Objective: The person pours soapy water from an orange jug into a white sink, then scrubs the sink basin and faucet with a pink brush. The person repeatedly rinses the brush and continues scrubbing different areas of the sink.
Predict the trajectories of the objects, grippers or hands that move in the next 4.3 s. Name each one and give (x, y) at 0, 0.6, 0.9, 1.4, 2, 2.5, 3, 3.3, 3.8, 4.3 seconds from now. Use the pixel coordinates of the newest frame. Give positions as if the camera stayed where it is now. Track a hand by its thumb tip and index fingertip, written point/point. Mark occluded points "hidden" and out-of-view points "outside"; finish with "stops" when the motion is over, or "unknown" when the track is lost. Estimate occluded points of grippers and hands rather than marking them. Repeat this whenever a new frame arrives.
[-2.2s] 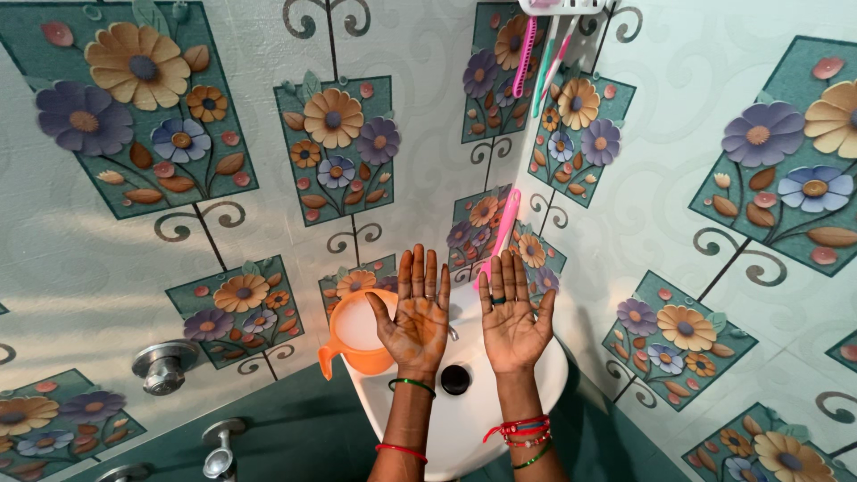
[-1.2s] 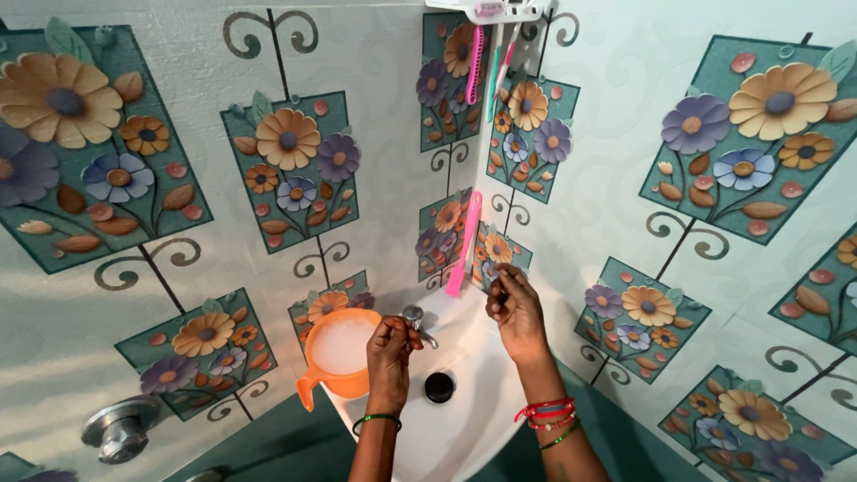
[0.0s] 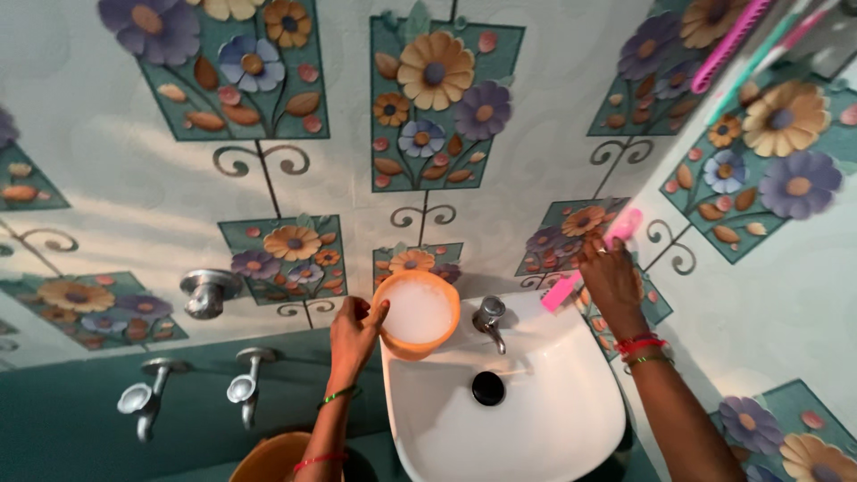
orange plastic jug: (416, 316) (421, 316) (428, 328) (457, 369) (481, 397) (481, 396) (489, 396) (494, 396) (475, 396) (440, 399)
pink long-handled scrub brush: (592, 261) (611, 383) (599, 410) (586, 421) (562, 412) stops
left hand: (387, 303)/(368, 310) (389, 318)/(386, 329) (395, 334)/(396, 340) (420, 372)/(413, 387) (447, 400)/(430, 419) (450, 402)/(434, 423) (459, 405)/(441, 425) (465, 403)/(450, 424) (442, 404)/(431, 424) (407, 413)/(405, 427)
right hand: (591, 267)/(590, 257) (607, 391)/(608, 382) (595, 414)/(595, 408) (579, 423)/(580, 412) (467, 383)/(460, 375) (472, 403)/(468, 388) (483, 386)/(483, 381) (503, 363)/(498, 362) (574, 268)/(570, 266) (607, 307)/(598, 302)

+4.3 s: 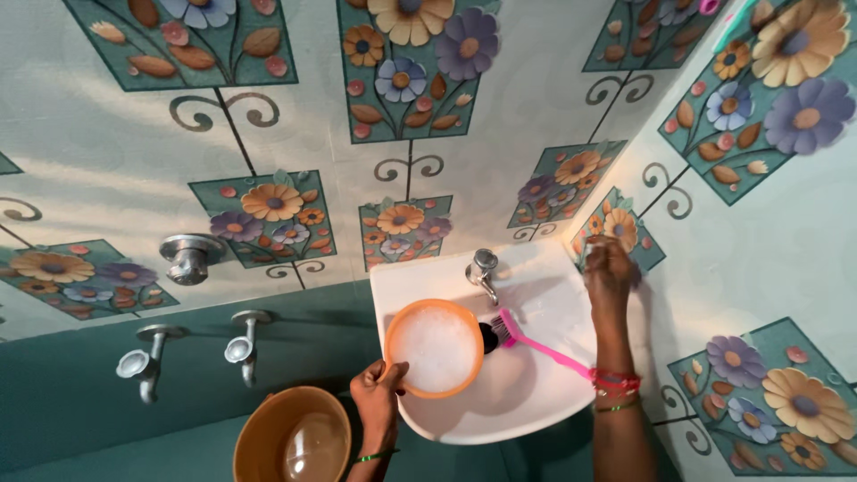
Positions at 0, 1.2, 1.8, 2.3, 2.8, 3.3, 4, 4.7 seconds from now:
orange plastic jug: (434, 348) (407, 350) (415, 347) (418, 347) (390, 344) (383, 348) (424, 362) (331, 347)
left hand: (403, 363)/(401, 377) (375, 370)/(369, 390) (386, 362)/(379, 382) (385, 363)/(381, 380) (360, 366)/(355, 385) (352, 368)/(346, 389) (391, 376)/(389, 390) (300, 374)/(297, 394)
right hand: (599, 250)/(590, 246) (441, 241)/(433, 237) (400, 348)/(397, 340) (483, 240)/(479, 245) (472, 258)/(479, 256) (484, 290)/(499, 290) (447, 351)/(440, 338) (520, 398)/(536, 379)

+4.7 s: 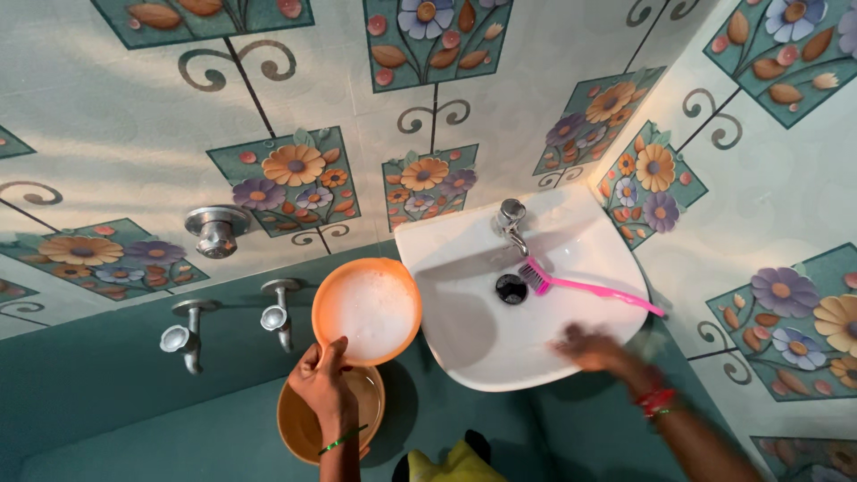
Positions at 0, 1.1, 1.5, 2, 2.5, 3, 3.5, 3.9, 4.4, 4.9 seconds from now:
orange plastic jug: (367, 312) (374, 311) (361, 317) (363, 318) (367, 316) (372, 311) (408, 265) (433, 237) (435, 229) (435, 226)
pink long-handled scrub brush: (591, 288) (564, 309) (481, 280) (481, 280) (492, 274) (481, 303) (548, 310) (643, 303) (608, 231) (609, 242)
left hand: (339, 340)/(339, 360) (344, 339)/(347, 354) (333, 348)/(335, 366) (335, 347)/(337, 361) (338, 348)/(338, 369) (344, 340)/(346, 351) (381, 288)/(380, 301) (407, 255)/(404, 271) (420, 253)/(409, 251) (423, 260)/(385, 245)
right hand: (550, 346)/(563, 327) (561, 322)/(552, 290) (468, 299)/(462, 264) (466, 287)/(459, 257) (478, 275)/(471, 247) (461, 303)/(447, 272) (527, 308)/(522, 272) (597, 311)/(593, 273) (585, 242)/(579, 218) (582, 251)/(578, 226)

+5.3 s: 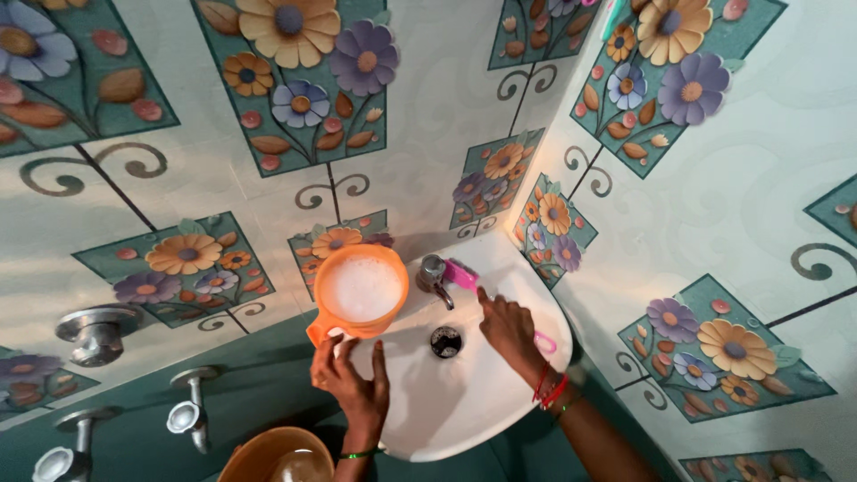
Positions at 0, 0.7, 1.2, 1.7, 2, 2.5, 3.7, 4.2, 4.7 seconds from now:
pink long-handled scrub brush: (497, 307) (540, 271) (539, 271) (532, 277) (525, 267) (520, 273) (489, 298) (488, 296) (518, 299)
left hand: (377, 344)/(351, 337) (429, 395)/(419, 383) (421, 394)/(411, 384) (427, 387)/(419, 374) (463, 296)/(450, 272) (442, 267)/(440, 259) (442, 270)/(440, 265) (437, 273)/(441, 262) (427, 286)/(412, 265)
right hand: (494, 318)/(486, 289) (533, 279)/(527, 254) (535, 278)/(526, 256) (523, 278)/(518, 274) (515, 273)/(512, 266) (514, 278)/(502, 260) (484, 302)/(475, 290) (487, 301)/(477, 288) (515, 306)/(497, 277)

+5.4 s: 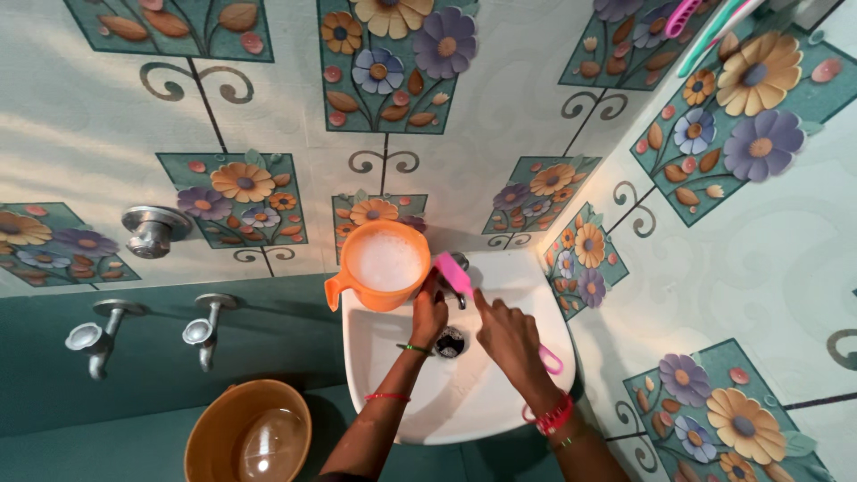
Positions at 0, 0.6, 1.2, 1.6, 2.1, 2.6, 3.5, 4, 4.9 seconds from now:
pink long-handled scrub brush: (495, 315) (500, 309) (548, 318) (508, 273) (521, 288) (505, 308) (516, 309) (526, 301) (550, 305)
left hand: (437, 296)/(437, 267) (436, 313)/(420, 283) (448, 310)/(450, 268) (465, 302)/(460, 267) (465, 311)/(465, 273) (455, 308)/(456, 271) (459, 297)/(455, 270) (457, 295)/(454, 268) (369, 260)/(344, 235)
right hand: (490, 325)/(478, 290) (492, 315)/(480, 298) (538, 323)/(526, 300) (500, 268)/(493, 261) (499, 281)/(494, 270) (493, 308)/(493, 289) (506, 305)/(506, 288) (513, 301)/(514, 291) (540, 297)/(542, 283)

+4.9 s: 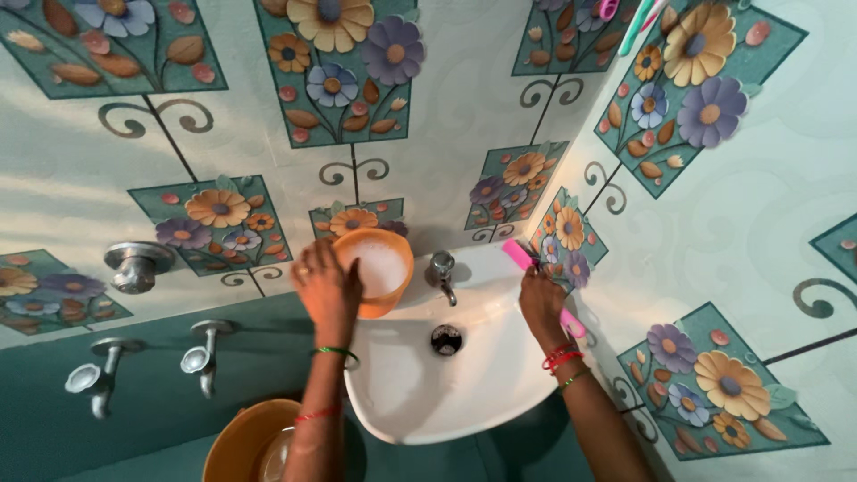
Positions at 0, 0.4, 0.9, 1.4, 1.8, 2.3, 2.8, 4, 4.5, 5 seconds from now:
orange plastic jug: (372, 272) (371, 271) (344, 310) (316, 376) (274, 385) (268, 381) (267, 374) (272, 366) (284, 359) (281, 348)
pink long-handled scrub brush: (544, 288) (545, 290) (530, 343) (409, 312) (450, 311) (400, 335) (454, 332) (530, 358) (489, 286) (563, 307)
left hand: (356, 264)/(328, 242) (339, 278)/(339, 293) (311, 324)/(310, 334) (280, 390)/(284, 397) (239, 404)/(241, 414) (235, 402)/(231, 419) (234, 395)/(225, 418) (239, 385)/(232, 399) (251, 375)/(238, 395) (248, 369)/(237, 386)
right hand: (533, 280)/(534, 267) (531, 290)/(528, 272) (521, 346)/(503, 318) (394, 316)/(393, 307) (441, 314)/(436, 296) (391, 348)/(381, 320) (445, 333)/(445, 305) (519, 361)/(513, 337) (478, 275)/(478, 278) (544, 308)/(541, 290)

